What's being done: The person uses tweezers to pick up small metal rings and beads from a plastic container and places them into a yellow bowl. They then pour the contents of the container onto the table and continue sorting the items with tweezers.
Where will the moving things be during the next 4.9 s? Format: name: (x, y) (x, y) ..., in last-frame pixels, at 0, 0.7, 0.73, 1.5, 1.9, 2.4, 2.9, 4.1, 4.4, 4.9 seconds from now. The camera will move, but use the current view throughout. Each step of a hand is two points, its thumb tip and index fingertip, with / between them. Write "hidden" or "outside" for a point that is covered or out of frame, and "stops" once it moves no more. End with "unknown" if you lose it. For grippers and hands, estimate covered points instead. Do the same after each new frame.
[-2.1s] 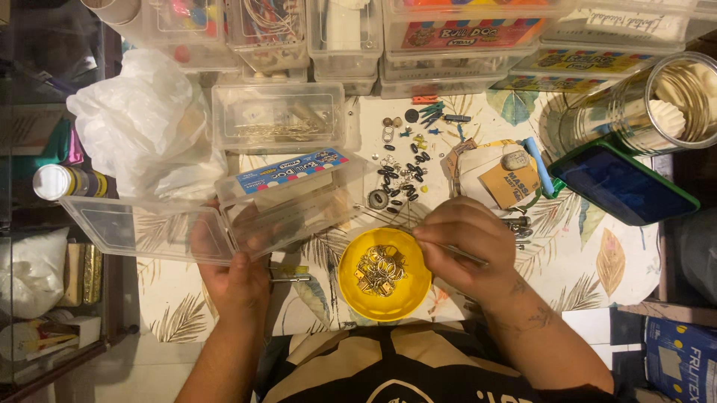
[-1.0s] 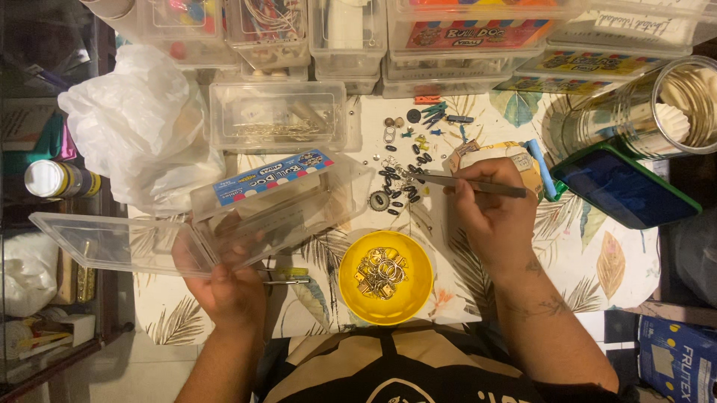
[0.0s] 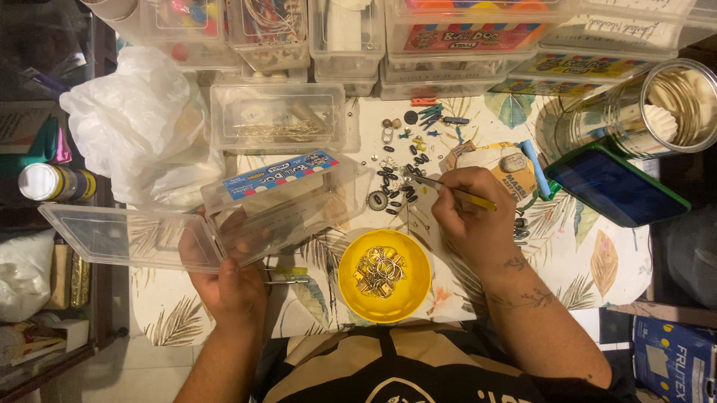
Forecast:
clear plastic box with hinged lid: (280, 207) (285, 204) (285, 204) (283, 205) (283, 203) (282, 202) (279, 201) (348, 219) (310, 223) (136, 312)
long metal tweezers: (453, 191) (469, 191) (469, 191) (453, 230) (416, 217) (461, 194) (466, 223) (597, 292) (457, 284) (440, 252)
yellow bowl of metal rings: (383, 275) (383, 275) (383, 275) (383, 275) (383, 275) (383, 275) (383, 275) (383, 275) (383, 275) (327, 248)
large round grey button: (376, 200) (376, 200) (376, 200) (376, 200) (384, 182) (402, 149) stops
thin metal rod tool: (286, 282) (286, 282) (286, 282) (286, 282) (286, 282) (286, 282) (286, 282) hidden hidden (287, 297)
left hand: (232, 262)/(197, 223) (243, 256)/(205, 219) (244, 256)/(205, 220) (232, 257)/(199, 220) (230, 258)/(198, 220) (228, 258)/(200, 219) (227, 255)/(200, 217) (286, 259)/(272, 199) (230, 276)/(217, 215) outside/(45, 330)
right hand: (444, 186)/(446, 186) (461, 183)/(471, 185) (458, 185)/(470, 186) (455, 235)/(451, 225) (429, 235)/(433, 228) (479, 205)/(483, 197) (484, 238)/(488, 226) (572, 286)/(572, 278) (492, 297)/(466, 273) (371, 274)/(360, 264)

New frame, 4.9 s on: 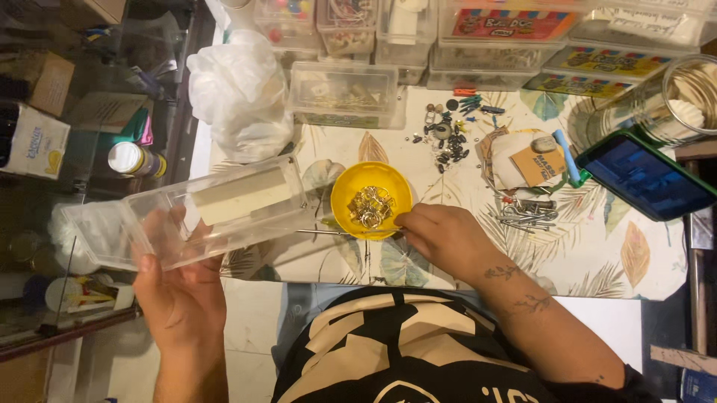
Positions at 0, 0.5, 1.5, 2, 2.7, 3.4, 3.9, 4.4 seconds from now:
clear plastic box with hinged lid: (222, 213) (329, 256) (452, 256) (453, 237) (447, 237) (429, 226) stops
long metal tweezers: (475, 221) (457, 192) (626, 243) (594, 231) (573, 223) (545, 242) (555, 252) (555, 252)
yellow bowl of metal rings: (371, 200) (342, 183) stops
thin metal rod tool: (334, 232) (325, 231) (307, 230) stops
left hand: (151, 260)/(158, 214) (252, 283)/(250, 233) (392, 253)/(393, 222) (391, 242)/(391, 214) (385, 245)/(384, 217) (360, 243)/(364, 216) (361, 241)/(368, 212) (364, 243)/(370, 210)
right hand: (405, 236)/(397, 224) (457, 211)/(449, 194) (591, 237)/(594, 230) (576, 227)/(567, 223) (562, 225)/(556, 215) (555, 277)/(562, 252) unknown

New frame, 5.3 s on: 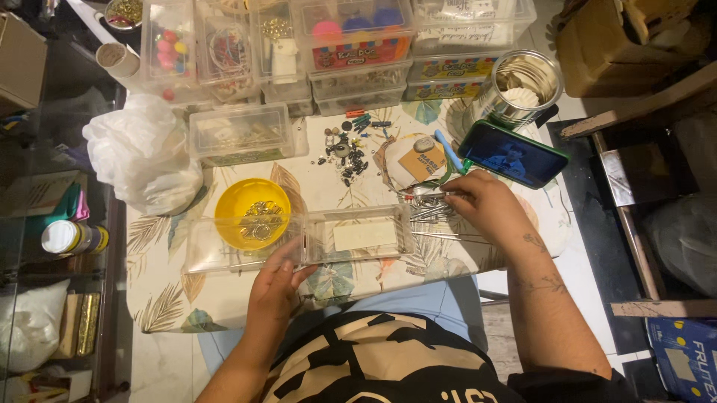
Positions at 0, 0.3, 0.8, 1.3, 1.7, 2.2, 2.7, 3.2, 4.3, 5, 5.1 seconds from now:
clear plastic box with hinged lid: (356, 234) (358, 237) (354, 238) (346, 240) (346, 244) (347, 248) (346, 247) (336, 245) (345, 242) stops
thick dark bolt: hidden (456, 194) (358, 240) (306, 247) stops
bunch of long metal screws: hidden hidden hidden hidden (425, 213) (429, 209) (429, 206) (335, 233) (325, 228) stops
metal screw hook: hidden hidden hidden hidden hidden hidden hidden hidden hidden (429, 213) (413, 226)
left hand: (291, 262)/(300, 238) (287, 264)/(299, 246) (292, 268)/(302, 253) (293, 270)/(305, 254) (281, 274)/(292, 262) (274, 273)/(287, 260) (273, 272)/(291, 266) (267, 275)/(292, 266) (259, 286)/(271, 310) (219, 260)/(236, 267) (223, 259)/(239, 263)
right hand: (448, 198)/(445, 190) (448, 204)/(445, 195) (375, 231)/(368, 219) (360, 234)/(349, 228) (458, 205)/(455, 197) (453, 211)/(449, 204) (456, 212)/(458, 209) (355, 241)/(356, 238) (393, 216)/(392, 209) (426, 211)/(427, 207) (408, 219)/(411, 215)

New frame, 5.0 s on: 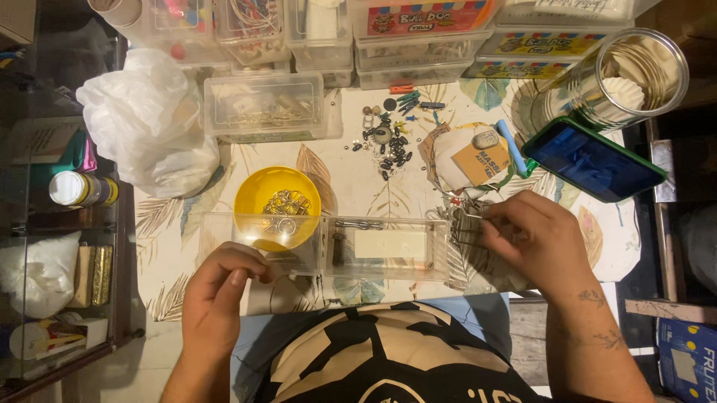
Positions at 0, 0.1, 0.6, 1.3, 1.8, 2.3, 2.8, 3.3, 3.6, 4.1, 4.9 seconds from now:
metal screw hook: (476, 217) (458, 233) (364, 252) stops
thin metal screw: hidden hidden hidden hidden hidden (478, 227) (417, 233) (358, 238) stops
left hand: (243, 271)/(261, 275) (248, 270)/(265, 272) (293, 283)/(305, 279) (308, 272)/(315, 267) (293, 276)/(298, 268) (290, 283)/(297, 273) (282, 296)/(289, 287) (306, 291)/(313, 283) (331, 281)/(337, 273) (342, 275)/(347, 267) (330, 276)/(336, 270)
right hand: (479, 222)/(481, 219) (461, 234)/(465, 230) (389, 262)/(398, 262) (484, 239)/(484, 227) (479, 240)/(477, 229) (489, 244)/(487, 229) (372, 237)/(377, 243) (510, 219)/(512, 214) (501, 232)/(497, 206) (500, 232)/(499, 221) (501, 221)/(497, 213)

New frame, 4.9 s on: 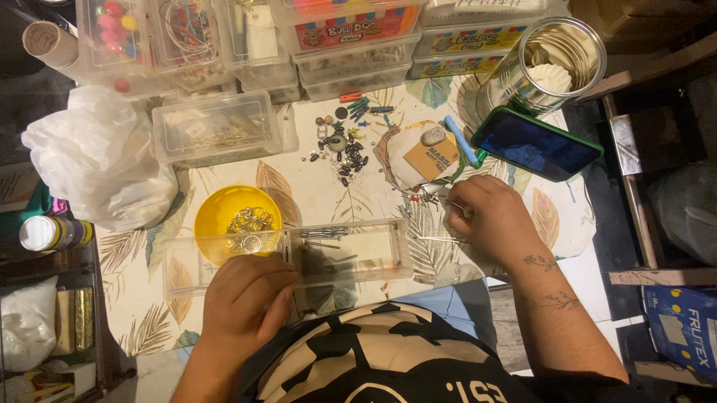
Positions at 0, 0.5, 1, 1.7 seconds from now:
small metal screws: (459, 208) (465, 203) (399, 249) hidden
left hand: (290, 285)/(296, 278) (279, 295)/(285, 287) (275, 298)/(282, 291) (298, 284)/(301, 272)
right hand: (459, 211)/(454, 204) (466, 210)/(461, 201) (387, 246)/(386, 244) (468, 254)/(466, 234)

